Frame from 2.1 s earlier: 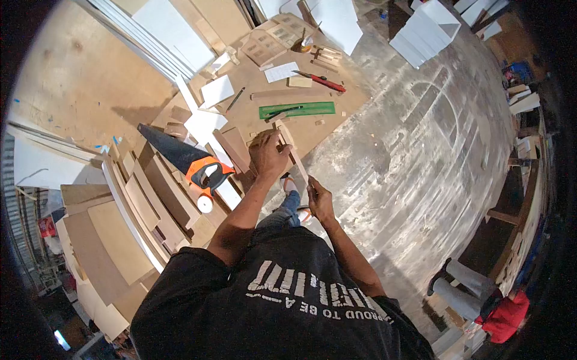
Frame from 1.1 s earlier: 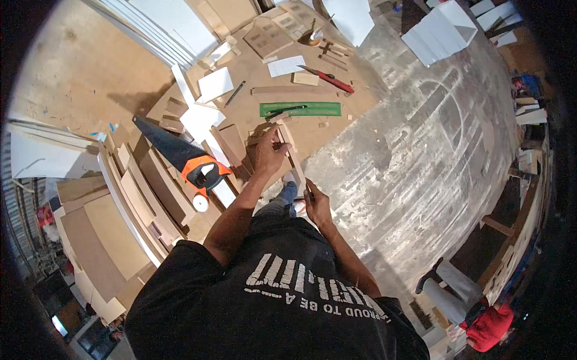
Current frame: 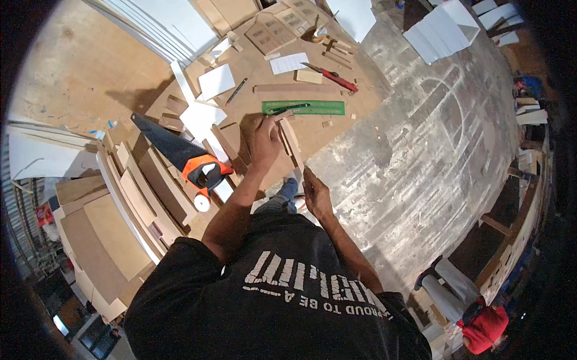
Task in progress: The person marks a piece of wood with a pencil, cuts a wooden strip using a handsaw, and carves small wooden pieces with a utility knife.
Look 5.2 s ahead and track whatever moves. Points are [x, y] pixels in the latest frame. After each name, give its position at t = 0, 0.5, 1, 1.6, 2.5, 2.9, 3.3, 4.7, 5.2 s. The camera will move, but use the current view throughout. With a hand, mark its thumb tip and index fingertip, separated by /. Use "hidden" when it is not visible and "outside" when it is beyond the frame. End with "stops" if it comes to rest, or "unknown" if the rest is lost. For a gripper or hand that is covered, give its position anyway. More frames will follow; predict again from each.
long thin wooden strip: [302, 166] [300, 163] [299, 163] [299, 163] [294, 146] [293, 143] [293, 142] [294, 142] [303, 180]
left hand: [277, 130]/[274, 116] [262, 113]/[262, 107] [279, 122]/[281, 114] [280, 122]/[281, 113] [281, 121]/[280, 113] [282, 122]/[279, 114] [282, 122]/[279, 115] [286, 133]/[278, 131] [286, 132]/[276, 116]
right hand: [306, 184]/[307, 169] [304, 182]/[305, 164] [304, 180]/[304, 162] [306, 182]/[304, 162] [297, 158]/[298, 145] [294, 157]/[295, 147] [294, 155]/[296, 146] [295, 162]/[297, 144] [314, 233]/[320, 219]

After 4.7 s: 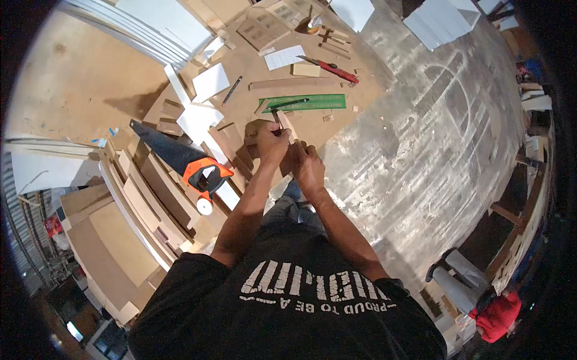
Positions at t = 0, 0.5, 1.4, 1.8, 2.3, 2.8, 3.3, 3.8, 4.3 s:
long thin wooden strip: [294, 139] [306, 178] [311, 186] [308, 176] [311, 197] [315, 197] [321, 202] [315, 190] [314, 192]
dark pencil: [293, 102] [293, 102] [293, 102] [293, 102] [283, 101] [345, 149] [329, 161] stops
left hand: [286, 130]/[277, 128] [286, 129]/[274, 113] [288, 130]/[277, 107] stops
right hand: [296, 160]/[297, 142] [320, 232]/[325, 217] [330, 243]/[331, 231] [337, 233]/[336, 226] [291, 108]/[288, 92] [338, 149]/[338, 139] [328, 157]/[318, 155] [320, 155]/[312, 154] [315, 157]/[310, 155]

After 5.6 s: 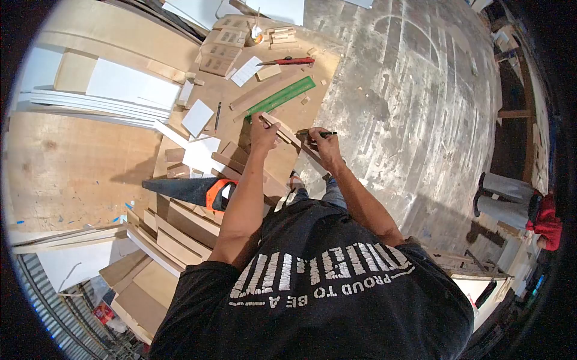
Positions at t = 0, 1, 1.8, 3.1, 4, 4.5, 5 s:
long thin wooden strip: [325, 167] [321, 164] [323, 164] [350, 175] [333, 147] [341, 96] [331, 158]
dark pencil: [325, 134] [321, 136] [322, 134] [310, 147] [265, 105] [238, 109] [238, 109]
left hand: [280, 126]/[264, 114] [279, 126]/[264, 115] [279, 126]/[263, 114] [276, 132]/[255, 116] [284, 160]/[283, 159] [304, 163]/[303, 164] [326, 205]/[326, 205]
right hand: [311, 131]/[307, 134] [307, 132]/[304, 135] [310, 132]/[305, 133] [307, 150]/[305, 144] [270, 111]/[279, 106] [278, 57]/[281, 55] [246, 181]/[241, 184]

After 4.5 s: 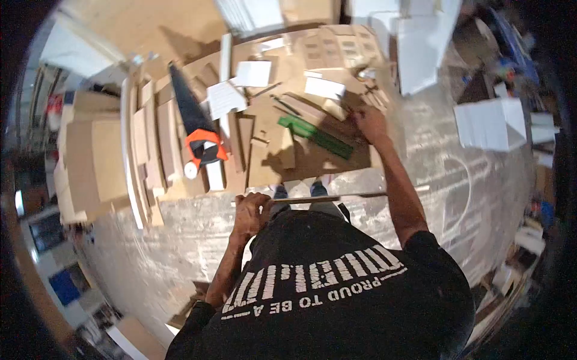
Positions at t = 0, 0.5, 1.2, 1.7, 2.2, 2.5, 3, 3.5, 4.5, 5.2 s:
handsaw with orange handle: [194, 119] [193, 120] [193, 112] [493, 230] [456, 197] [430, 183] [412, 178] [411, 178] [410, 191] [414, 170]
long thin wooden strip: [347, 197] [290, 217] [335, 223] [429, 157] [447, 144] [445, 145] [446, 147] stops
left hand: [269, 202]/[269, 202] [252, 236]/[252, 234] [269, 239]/[269, 237] [385, 169]/[382, 166] [398, 157]/[397, 151] [402, 154]/[402, 149] stops
right hand: [355, 114]/[359, 114] [226, 161]/[222, 159] [226, 183]/[211, 163] [484, 273]/[478, 266] [460, 242]/[456, 228] [440, 226]/[437, 212] [417, 221]/[420, 208] [412, 221]/[419, 210] [407, 233]/[413, 223] [416, 210]/[425, 198]

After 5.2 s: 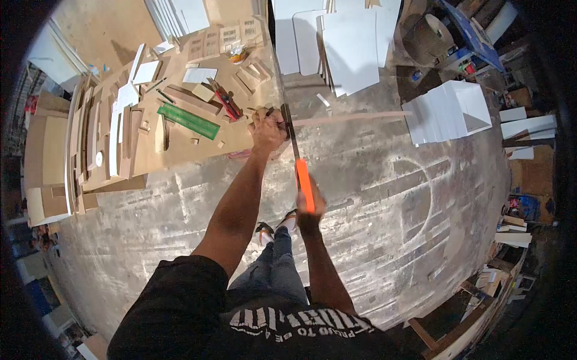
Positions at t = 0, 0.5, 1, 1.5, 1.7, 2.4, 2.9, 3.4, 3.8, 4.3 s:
handsaw with orange handle: [295, 144] [292, 145] [291, 147] [283, 121] [285, 131] [331, 189] [383, 208] [366, 164] [361, 172] [385, 168]
long thin wooden strip: [343, 118] [341, 117] [339, 117] [335, 118] [335, 118] [337, 140] [337, 140] [337, 140] [338, 138] [360, 114]
short wooden strip piece: hidden hidden hidden hidden hidden [273, 122] [325, 142] hidden hidden hidden
left hand: [280, 131]/[280, 119] [279, 127]/[279, 119] [281, 126]/[282, 116] [283, 125]/[282, 112] [283, 124]/[281, 114] [284, 125]/[281, 117] [322, 151]/[326, 140] [330, 164]/[325, 162] [334, 162]/[328, 163] [352, 154]/[350, 154]
right hand: [298, 194]/[309, 176] [295, 195]/[305, 180] [300, 197]/[310, 176] [290, 144]/[296, 128] [295, 169]/[301, 150] [353, 219]/[353, 210] [368, 231]/[371, 221] [342, 193]/[345, 183] [337, 194]/[342, 186] [356, 208]/[360, 199]

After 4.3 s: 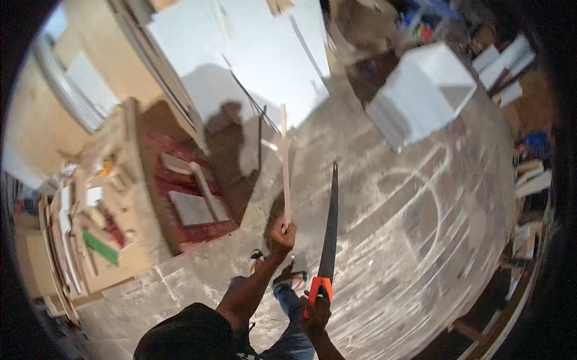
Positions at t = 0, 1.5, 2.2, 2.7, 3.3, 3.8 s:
handsaw with orange handle: [328, 247] [60, 245] stops
long thin wooden strip: [286, 166] [37, 282] [74, 194] [81, 199] stops
short wooden strip piece: hidden hidden [70, 275] [69, 267] [94, 281] [89, 277]
left hand: [291, 224]/[287, 226] [57, 312]/[58, 309] [67, 277]/[68, 263] [68, 268]/[66, 260] [92, 279]/[96, 280] [94, 282]/[90, 273]
right hand: [303, 305]/[303, 295] [74, 281]/[70, 276] [83, 235]/[83, 224] [76, 278]/[77, 267] [91, 286]/[94, 278] [88, 262]/[92, 260]

